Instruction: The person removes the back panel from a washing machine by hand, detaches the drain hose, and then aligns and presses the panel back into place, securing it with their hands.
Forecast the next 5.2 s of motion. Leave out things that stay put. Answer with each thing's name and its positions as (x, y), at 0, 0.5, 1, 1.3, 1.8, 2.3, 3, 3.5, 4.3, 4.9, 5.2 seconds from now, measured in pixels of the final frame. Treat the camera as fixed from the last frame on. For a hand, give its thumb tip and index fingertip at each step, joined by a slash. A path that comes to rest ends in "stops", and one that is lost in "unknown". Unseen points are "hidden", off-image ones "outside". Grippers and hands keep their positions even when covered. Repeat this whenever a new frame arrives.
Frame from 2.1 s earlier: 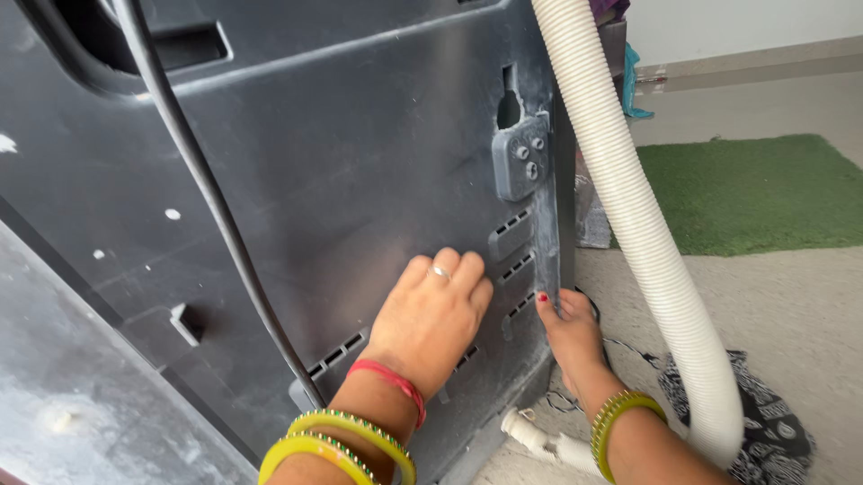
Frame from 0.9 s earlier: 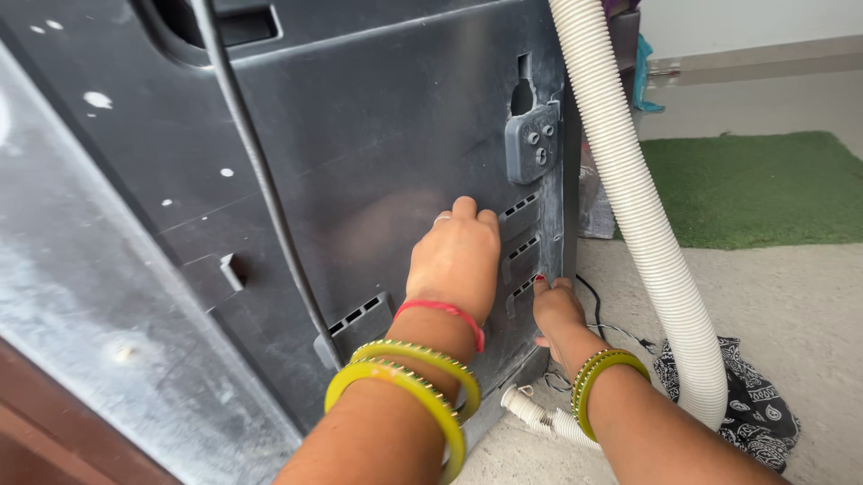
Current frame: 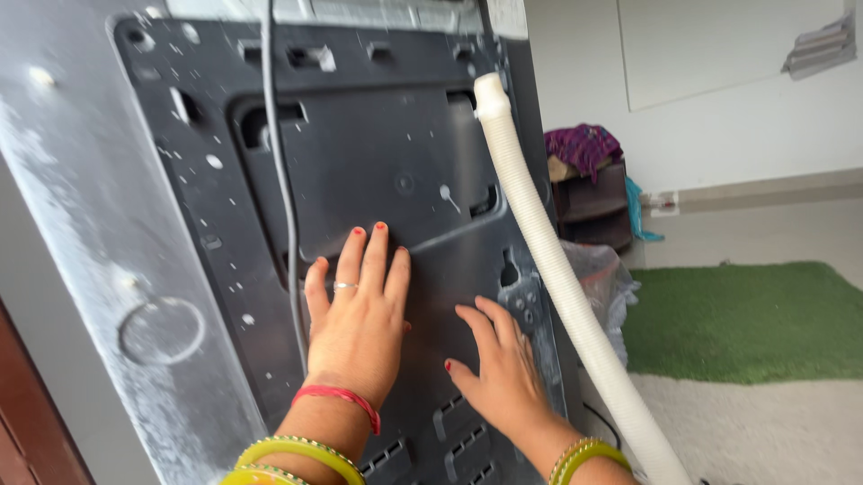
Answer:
dark grey plastic back panel: (398, 296) (395, 292) (389, 286) (398, 299) (402, 302) (401, 302) (408, 295) (404, 282) (353, 167) (335, 153) (327, 139)
left hand: (396, 319)/(397, 245) (355, 310)/(359, 278) (353, 294)/(353, 268) (365, 303)/(371, 270) (378, 323)/(368, 273) (362, 308)/(369, 275) (374, 284)/(376, 259) (358, 297)/(369, 265) (262, 141)/(272, 59) (283, 71)/(244, 14) (266, 28)/outside
right hand: (454, 365)/(464, 308) (456, 312)/(481, 256) (481, 342)/(499, 286) (483, 350)/(500, 289) (486, 352)/(506, 293) (486, 353)/(502, 292) (488, 347)/(509, 286) (466, 320)/(497, 301) (333, 144)/(347, 69) (312, 89)/outside (300, 72)/outside

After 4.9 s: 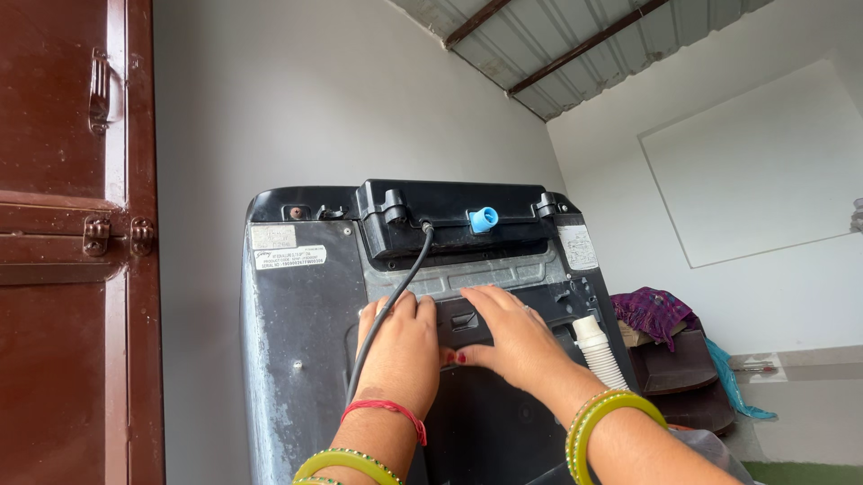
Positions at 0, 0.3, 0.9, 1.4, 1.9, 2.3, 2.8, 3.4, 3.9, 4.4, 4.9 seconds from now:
dark grey plastic back panel: (485, 411) (483, 406) (485, 408) (479, 408) (469, 403) (469, 402) (480, 409) (475, 394) (476, 403) (464, 408) (464, 407)
left hand: (448, 353)/(420, 313) (443, 332)/(422, 303) (440, 343)/(423, 310) (416, 347)/(412, 326) (405, 349)/(399, 320) (407, 347)/(402, 320) (407, 289)/(405, 286) (385, 302)/(433, 306) (385, 304)/(429, 302) (408, 304)/(422, 304) (392, 326)/(393, 313)
right hand: (462, 357)/(462, 288) (456, 348)/(465, 291) (458, 353)/(468, 293) (451, 351)/(453, 293) (436, 346)/(445, 294) (437, 344)/(446, 287) (448, 347)/(458, 301) (450, 352)/(453, 307) (446, 353)/(446, 303) (430, 352)/(437, 303) (434, 348)/(437, 292)

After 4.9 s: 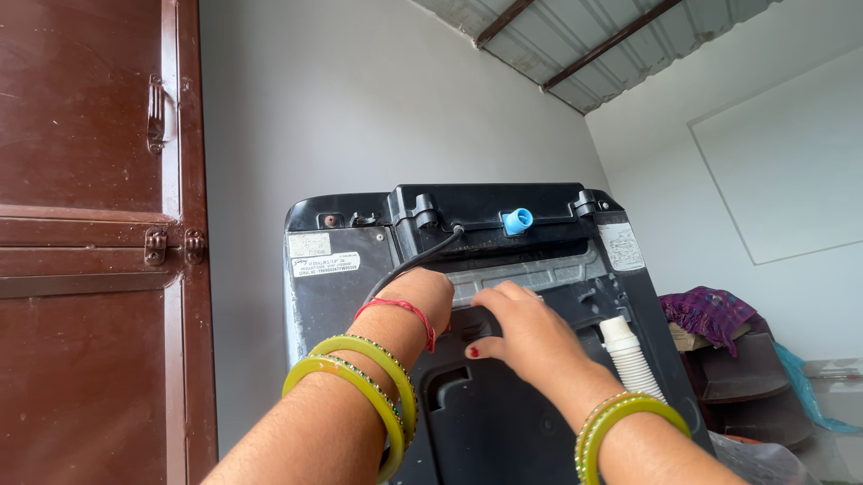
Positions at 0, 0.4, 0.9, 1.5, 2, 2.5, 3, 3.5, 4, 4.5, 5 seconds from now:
dark grey plastic back panel: (502, 411) (499, 410) (508, 410) (504, 397) (501, 399) (517, 376) (567, 378) (564, 385) (548, 399) (557, 433) (564, 445)
left hand: (429, 330)/(430, 317) (429, 317)/(430, 309) (431, 334)/(435, 319) (407, 336)/(410, 317) (445, 356)/(441, 299) (526, 326)/(523, 285) (567, 357)/(563, 343) (536, 363)/(536, 333) (524, 356)/(522, 342) (516, 369)/(506, 358) (516, 320)/(519, 322)
right hand: (471, 352)/(473, 297) (482, 349)/(475, 293) (492, 345)/(490, 297) (485, 352)/(483, 306) (488, 369)/(489, 291) (551, 359)/(554, 278) (603, 379)/(597, 320) (591, 357)/(585, 314) (589, 373)/(612, 343) (622, 368)/(613, 332) (634, 349)/(632, 308)

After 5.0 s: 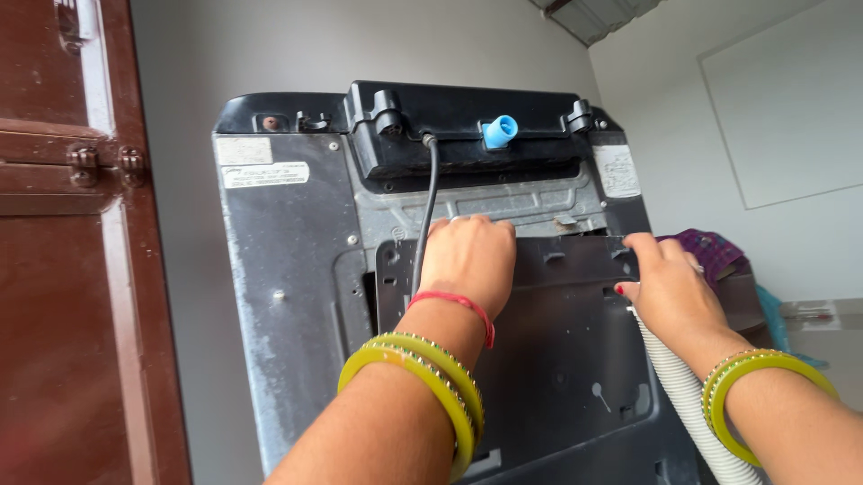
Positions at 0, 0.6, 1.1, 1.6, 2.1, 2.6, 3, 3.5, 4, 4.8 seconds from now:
dark grey plastic back panel: (539, 391) (505, 357) (507, 326) (498, 329) (496, 336) (506, 364) (500, 355) (500, 355) (498, 375) (488, 395)
white corrugated drain hose: (688, 404) (660, 349) (649, 327) (646, 333) (634, 329) (654, 384) (652, 381) (645, 363) (633, 384) (629, 405)
left hand: (490, 252)/(495, 255) (479, 312)/(461, 298) (467, 279)/(452, 260) (454, 278)/(447, 262) (455, 287)/(448, 270) (460, 291)/(449, 277) (453, 296)/(441, 284) (442, 296)/(443, 277) (399, 307)/(405, 278) (373, 332)/(399, 315)
right hand: (625, 288)/(626, 243) (607, 275)/(631, 273) (592, 259)/(625, 250) (605, 315)/(627, 268) (592, 331)/(620, 305) (605, 355)/(629, 317) (601, 350)/(620, 323) (603, 345)/(621, 306) (591, 352)/(610, 314) (584, 362)/(605, 325)

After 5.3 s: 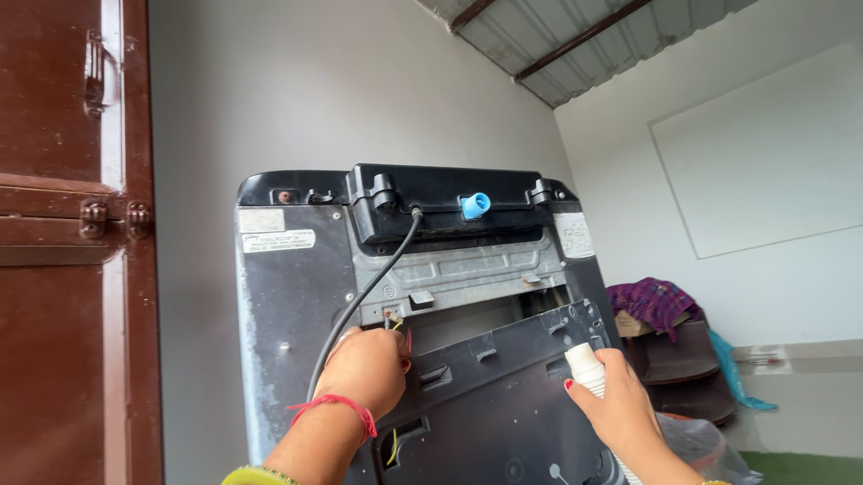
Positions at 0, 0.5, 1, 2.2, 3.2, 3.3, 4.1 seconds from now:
dark grey plastic back panel: (492, 418) (534, 418) (583, 413) (798, 438) outside outside (705, 432)
white corrugated drain hose: (610, 424) (715, 441) hidden hidden hidden hidden hidden
left hand: (393, 367)/(403, 362) (446, 349)/(451, 345) (491, 329)/(509, 330) (668, 293)/(602, 263) outside/(718, 247) outside/(728, 247) (660, 345)/(660, 325)
right hand: (572, 385)/(603, 358) (655, 368)/(686, 335) (704, 349)/(726, 355) outside (855, 175)/outside outside (711, 313)/(709, 310)

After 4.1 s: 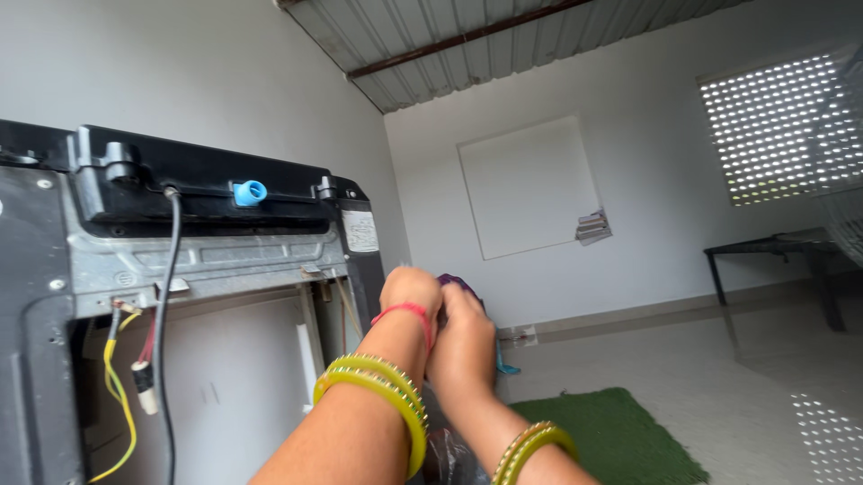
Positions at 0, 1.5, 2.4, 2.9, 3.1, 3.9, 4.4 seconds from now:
dark grey plastic back panel: (434, 404) (332, 415) (279, 391) (268, 391) (254, 395) (253, 379) (255, 379)
left hand: (419, 333)/(423, 316) (204, 320)/(226, 318) (105, 329)/(90, 312) (48, 345)/(76, 312) (37, 332)/(63, 302) (34, 341)/(56, 296) (32, 346)/(68, 294)
right hand: (439, 305)/(439, 303) (379, 384)/(401, 334) (361, 341)/(371, 324) (353, 325)/(360, 310) (346, 326)/(356, 311) stops

